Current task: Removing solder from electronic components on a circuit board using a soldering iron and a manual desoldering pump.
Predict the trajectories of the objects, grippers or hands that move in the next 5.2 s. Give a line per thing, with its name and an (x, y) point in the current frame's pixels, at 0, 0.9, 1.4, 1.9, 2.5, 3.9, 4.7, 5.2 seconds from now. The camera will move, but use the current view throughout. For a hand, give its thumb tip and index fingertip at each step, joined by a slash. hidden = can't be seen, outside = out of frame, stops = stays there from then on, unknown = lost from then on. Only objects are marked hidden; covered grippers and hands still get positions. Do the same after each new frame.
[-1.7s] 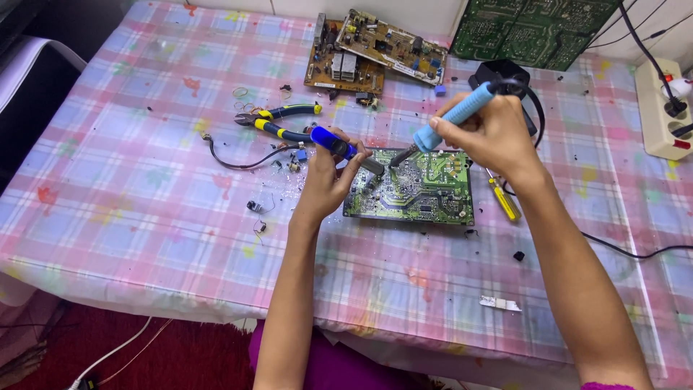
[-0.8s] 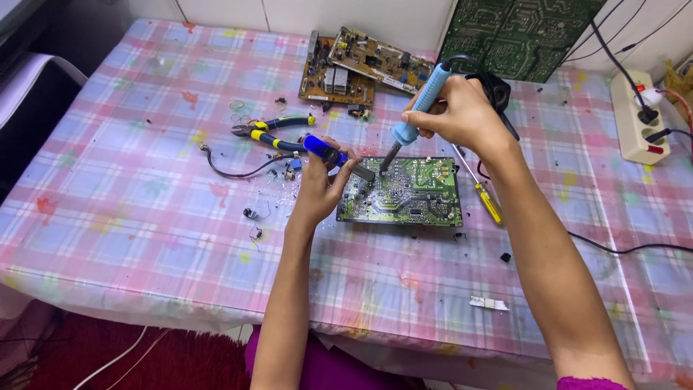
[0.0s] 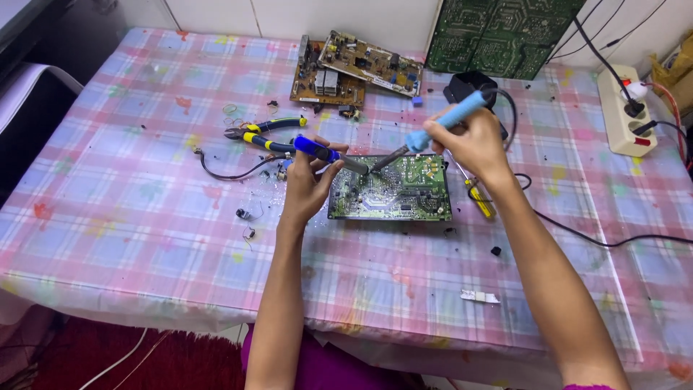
light blue soldering iron: (435, 129) (472, 165) (457, 170) (456, 167) (422, 113) (414, 110) (422, 124) (452, 144)
blue desoldering pump: (328, 155) (346, 147) (330, 159) (332, 159) (329, 160) stops
left hand: (341, 160)/(328, 147) (359, 153)/(349, 142) (343, 164)/(331, 152) (345, 164)/(333, 152) (343, 165)/(332, 154) (338, 167)/(327, 156) stops
right hand: (423, 128)/(425, 128) (477, 156)/(476, 159) (461, 160)/(458, 162) (459, 157)/(457, 159) (414, 111)/(416, 111) (404, 120)/(401, 108) (416, 132)/(412, 119) (451, 135)/(452, 142)

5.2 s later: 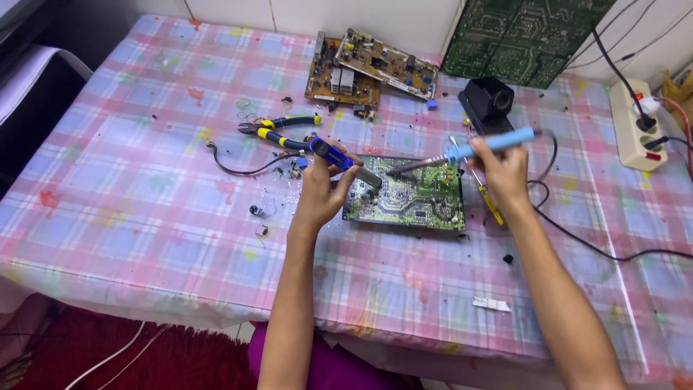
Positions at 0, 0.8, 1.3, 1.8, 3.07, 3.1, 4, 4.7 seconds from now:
light blue soldering iron: (471, 149) (436, 122) (421, 115) (426, 118) (417, 111) (416, 110) (417, 118) (418, 108)
blue desoldering pump: (344, 163) (344, 162) (290, 160) (296, 176) (305, 171) (302, 166) (298, 180) (290, 183)
left hand: (355, 166)/(345, 153) (358, 168)/(347, 151) (301, 154)/(296, 142) (273, 163)/(301, 180) (296, 161)/(299, 156) (294, 161)/(304, 151) (293, 168)/(308, 169) (300, 168)/(289, 175)
right hand: (470, 140)/(470, 148) (430, 126)/(426, 121) (414, 123)/(411, 117) (419, 125)/(415, 118) (410, 118)/(407, 112) (409, 118)/(407, 111) (414, 129)/(407, 117) (413, 115)/(409, 109)

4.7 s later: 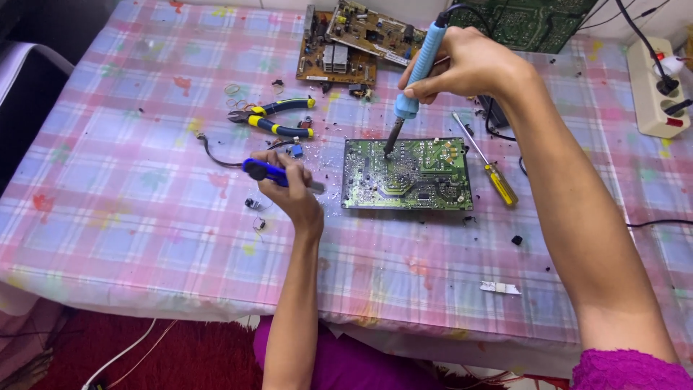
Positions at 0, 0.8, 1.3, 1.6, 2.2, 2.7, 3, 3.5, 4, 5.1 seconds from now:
light blue soldering iron: (415, 87) (443, 116) (611, 114) (580, 89) (575, 94) stops
blue desoldering pump: (281, 177) (299, 170) (356, 180) (319, 154) (308, 154) (290, 154) (281, 154) (285, 148) (309, 145) (310, 150)
green and brown circuit board with blue capacitor: (406, 173) (406, 173) (406, 173) (406, 173) (406, 173) (406, 168) (411, 139) (406, 152) (389, 159) (394, 160)
yellow-handled screwdriver: (485, 164) (485, 164) (485, 164) (485, 164) (485, 164) (485, 164) (485, 164) (485, 164) (483, 164) (455, 171)
left hand: (291, 159)/(280, 168) (273, 168)/(307, 168) (389, 185)/(364, 180) (350, 158)/(325, 160) (337, 151)/(316, 150) (320, 147)/(304, 153) (309, 145)/(295, 151) (303, 148)/(294, 139) (322, 151)/(317, 140) (327, 155)/(328, 150)
right hand: (410, 95)/(406, 88) (431, 113)/(433, 107) (612, 106)/(614, 105) (579, 81)/(582, 80) (544, 125)/(553, 122) (466, 193)/(464, 193) (469, 123)/(473, 119) (464, 152)/(465, 147) (497, 187)/(503, 169) (469, 183)/(462, 167)

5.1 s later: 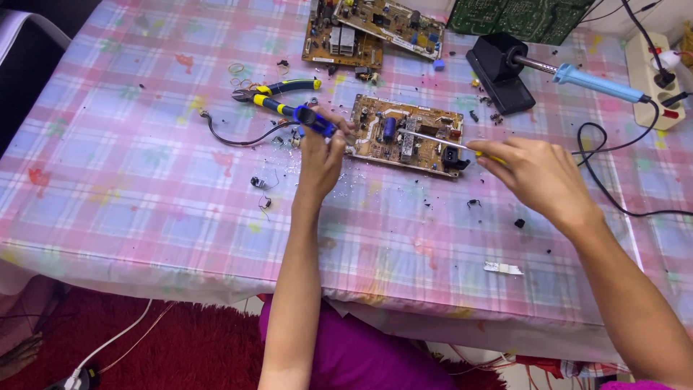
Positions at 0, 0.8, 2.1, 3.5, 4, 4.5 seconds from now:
blue desoldering pump: (322, 125) (339, 127) (336, 123) (343, 125) (349, 131) (343, 128)
yellow-handled screwdriver: (466, 148) (428, 125) (426, 135) (411, 163) (403, 169) (391, 110)
left hand: (339, 130)/(340, 125) (357, 137)/(351, 125) (354, 134)/(348, 123) (358, 137)/(354, 126) (366, 140)/(364, 131) (359, 135)/(356, 127)
right hand: (480, 161)/(472, 145) (437, 131)/(438, 129) (438, 143)/(435, 144) (424, 181)/(412, 163) (410, 195)/(405, 172) (399, 114)/(390, 113)

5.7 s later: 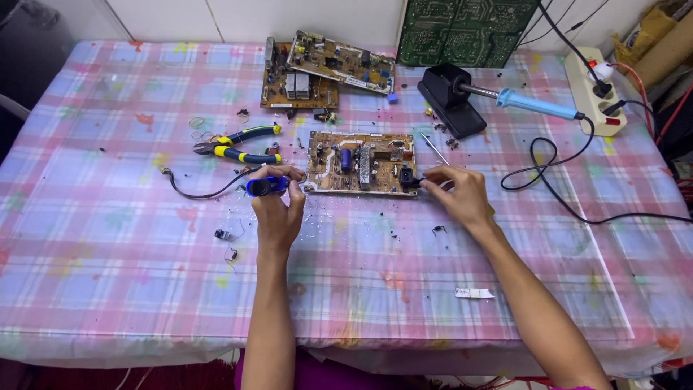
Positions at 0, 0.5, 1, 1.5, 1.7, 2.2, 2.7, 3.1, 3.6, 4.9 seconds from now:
blue desoldering pump: (273, 186) (307, 182) (381, 187) (385, 173) (389, 165) (374, 162) (383, 164) (381, 165) (376, 171) (305, 182)
green and brown circuit board with blue capacitor: (361, 164) (361, 164) (361, 164) (361, 164) (361, 164) (361, 164) (360, 161) (359, 162) (362, 167) (347, 142)
yellow-handled screwdriver: (448, 166) (458, 179) (454, 184) (442, 190) (455, 180) (441, 190) (441, 180) (440, 177) (473, 186) (474, 178)
left hand: (291, 180)/(281, 176) (328, 187)/(319, 179) (400, 192)/(394, 183) (400, 182)/(394, 171) (403, 177)/(396, 165) (392, 169)/(388, 163) (399, 172)/(395, 165) (396, 173)/(393, 166) (396, 176)/(390, 172) (323, 175)/(313, 173)
right hand: (423, 183)/(424, 175) (459, 189)/(463, 181) (462, 199)/(459, 190) (452, 206)/(439, 191) (455, 188)/(446, 187) (446, 208)/(439, 192) (445, 193)/(435, 179) (448, 194)/(434, 177) (477, 204)/(471, 187) (410, 153)/(407, 158)

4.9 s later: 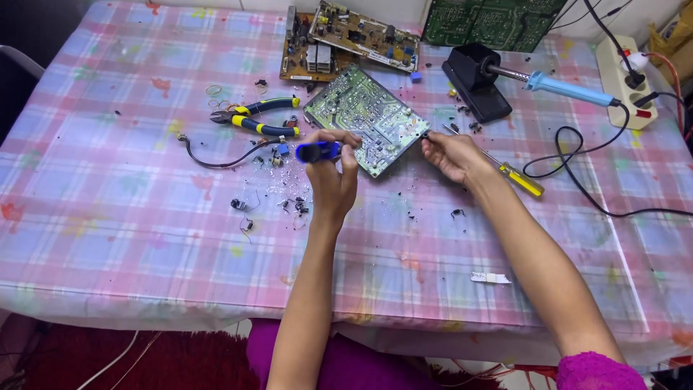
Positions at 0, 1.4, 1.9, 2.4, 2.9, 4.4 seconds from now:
light blue soldering iron: (552, 86) (521, 130) (473, 152) (472, 164) (468, 166) (470, 173)
blue desoldering pump: (327, 152) (352, 148) (351, 144) (343, 142) (341, 135) (305, 137)
left hand: (347, 145)/(336, 143) (369, 153)/(362, 143) (372, 152)/(363, 139) (363, 146)/(352, 135) (364, 142)/(354, 128) (285, 121)/(300, 122)
right hand: (430, 134)/(426, 139) (521, 126)/(537, 129) (482, 143)/(481, 144) (477, 155)/(479, 157) (476, 156)/(475, 159) (476, 162)/(474, 175)

